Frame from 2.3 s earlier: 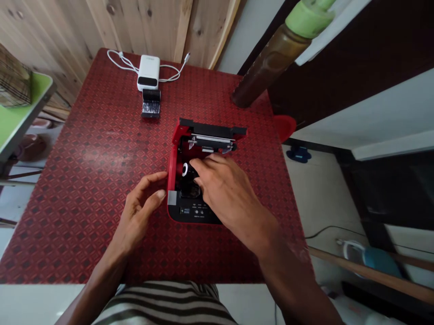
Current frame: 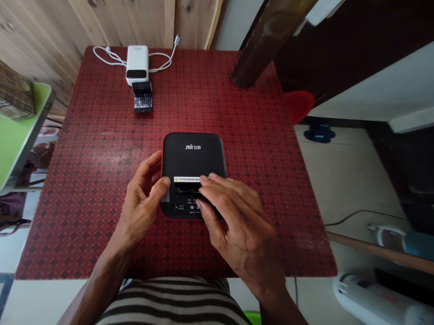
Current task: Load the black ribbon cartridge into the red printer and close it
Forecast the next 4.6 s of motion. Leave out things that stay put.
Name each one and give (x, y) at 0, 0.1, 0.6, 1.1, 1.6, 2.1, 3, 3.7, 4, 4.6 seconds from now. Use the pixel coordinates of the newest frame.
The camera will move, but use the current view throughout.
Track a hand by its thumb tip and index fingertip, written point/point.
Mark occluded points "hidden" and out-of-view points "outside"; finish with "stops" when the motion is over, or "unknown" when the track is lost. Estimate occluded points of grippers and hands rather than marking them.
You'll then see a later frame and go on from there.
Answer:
red and black printer with hinged lid: (193, 175) (193, 174) (194, 175) (193, 174) (193, 174) (193, 167) (196, 165) (195, 165) (194, 165) (190, 165)
black ribbon roll with white core: hidden hidden hidden hidden hidden (189, 170) (186, 162) (186, 160) (197, 162) (233, 144)
left hand: (172, 173)/(166, 152) (173, 172)/(166, 153) (160, 190)/(162, 169) (165, 184)/(165, 165) (167, 180)/(166, 163) (164, 184)/(163, 165) (158, 183)/(162, 167) stops
right hand: (202, 196)/(196, 193) (202, 198)/(195, 192) (205, 213)/(232, 185) (203, 208)/(238, 181) (204, 208)/(242, 181) (213, 210)/(237, 178) (188, 161)/(181, 165) (190, 160)/(179, 161) (205, 160)/(188, 156) (222, 147)/(229, 139)

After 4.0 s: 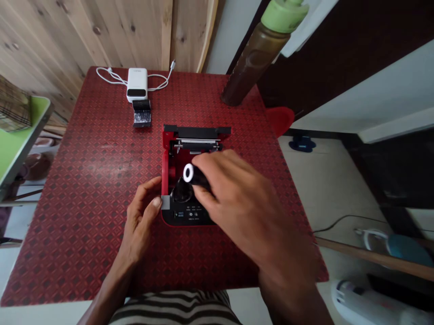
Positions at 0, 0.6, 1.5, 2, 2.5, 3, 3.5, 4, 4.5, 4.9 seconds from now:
black ribbon roll with white core: (197, 175) (227, 157) (222, 160) stops
black ribbon roll with white core: hidden (223, 205) (223, 205) (259, 210) (193, 180) (197, 178) (187, 179) stops
right hand: (203, 174)/(188, 169) (217, 159)/(223, 153) (225, 216)/(225, 198) (247, 220)/(246, 205) (196, 186)/(188, 181) (201, 183)/(189, 179) (195, 182)/(183, 183) (193, 175)/(185, 181) (197, 178)/(184, 184) (192, 182)/(189, 195)

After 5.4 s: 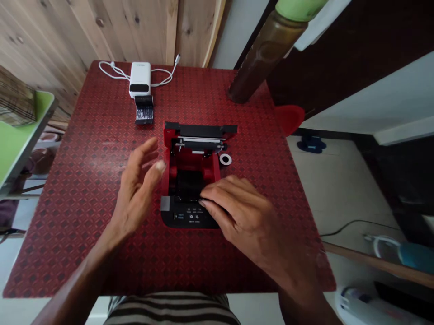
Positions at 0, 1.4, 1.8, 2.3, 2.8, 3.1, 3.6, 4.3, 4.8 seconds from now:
black ribbon roll with white core: (189, 182) hidden hidden hidden (190, 172) (188, 175) (183, 174) (265, 199) (227, 195)
left hand: (163, 159)/(163, 143) (165, 184)/(164, 165) (166, 196)/(164, 172) (168, 193)/(165, 170) (167, 196)/(164, 171) (168, 197)/(165, 173) (167, 197)/(165, 173) (165, 197)/(163, 174) (162, 195)/(161, 173)
right hand: (206, 196)/(200, 207) (211, 211)/(209, 198) (201, 223)/(218, 197) (201, 221)/(213, 198) (234, 203)/(228, 185) (198, 173)/(183, 175) (189, 168)/(181, 173) (251, 204)/(256, 188) (227, 205)/(217, 187)

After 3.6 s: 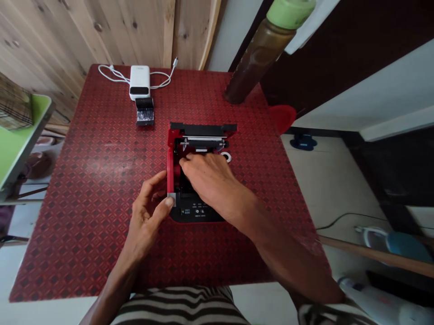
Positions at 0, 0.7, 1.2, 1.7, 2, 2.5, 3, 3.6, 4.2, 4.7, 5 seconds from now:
black ribbon roll with white core: (225, 158) (225, 158) (225, 158) (226, 158) (253, 158) (204, 175) (189, 169) (191, 171) (195, 173) hidden hidden
black ribbon roll with white core: (186, 172) (267, 192) (231, 191) stops
left hand: (174, 194)/(169, 172) (171, 194)/(167, 172) (168, 193)/(165, 172) (168, 194)/(166, 173) (171, 194)/(168, 173) (174, 194)/(169, 175) (174, 194)/(170, 174) (174, 194)/(170, 175) (175, 131)/(177, 121) (183, 177)/(170, 156) (181, 181)/(172, 159)
right hand: (191, 167)/(183, 171) (252, 198)/(256, 182) (229, 201)/(219, 184) (221, 167)/(221, 157) (240, 167)/(242, 155) (209, 181)/(201, 175) (195, 169)/(190, 174) (204, 170)/(183, 173) (213, 187)/(199, 193) (213, 206)/(199, 206) (209, 201)/(199, 202)

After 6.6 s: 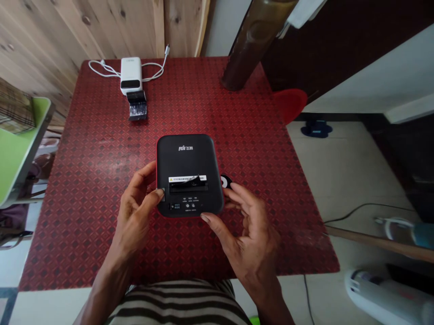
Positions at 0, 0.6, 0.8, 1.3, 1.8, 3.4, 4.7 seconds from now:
red and black printer with hinged lid: (189, 176) (188, 172) (187, 168) (190, 167) (189, 168) (185, 170) (191, 168)
black ribbon roll with white core: hidden (183, 168) (183, 168) (179, 164) (178, 161) (224, 152) (224, 152)
black ribbon roll with white core: (225, 182) (225, 182) (225, 182) hidden hidden (231, 182) (183, 165)
left hand: (165, 185)/(160, 162) (164, 185)/(160, 163) (161, 187)/(159, 164) (150, 185)/(157, 166) (155, 186)/(157, 166) stops
right hand: (204, 211)/(228, 185) (204, 210)/(226, 185) (215, 196)/(218, 183) (182, 159)/(172, 159) (185, 163)/(176, 163) (231, 185)/(226, 176) (185, 163)/(177, 168)

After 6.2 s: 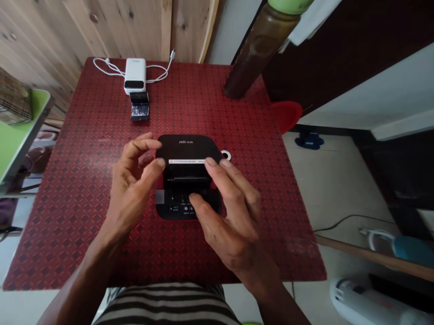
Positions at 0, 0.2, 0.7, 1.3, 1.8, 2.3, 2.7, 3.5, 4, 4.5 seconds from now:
black ribbon roll with white core: hidden hidden hidden hidden hidden (183, 167) (183, 167) (179, 164) (261, 184) (224, 190)
left hand: (165, 156)/(159, 147) (166, 174)/(157, 153) (167, 177)/(161, 157) (163, 187)/(159, 166) (163, 187)/(159, 166) (163, 187)/(159, 166) (161, 189)/(158, 168) (163, 189)/(160, 168) (162, 189)/(158, 167) (157, 189)/(156, 168)
right hand: (203, 199)/(187, 201) (199, 196)/(187, 199) (198, 197)/(187, 198) (195, 221)/(220, 191) (197, 215)/(216, 191) (200, 218)/(218, 190) (204, 163)/(191, 157) (184, 165)/(177, 165) (242, 191)/(249, 179) (224, 195)/(218, 189)

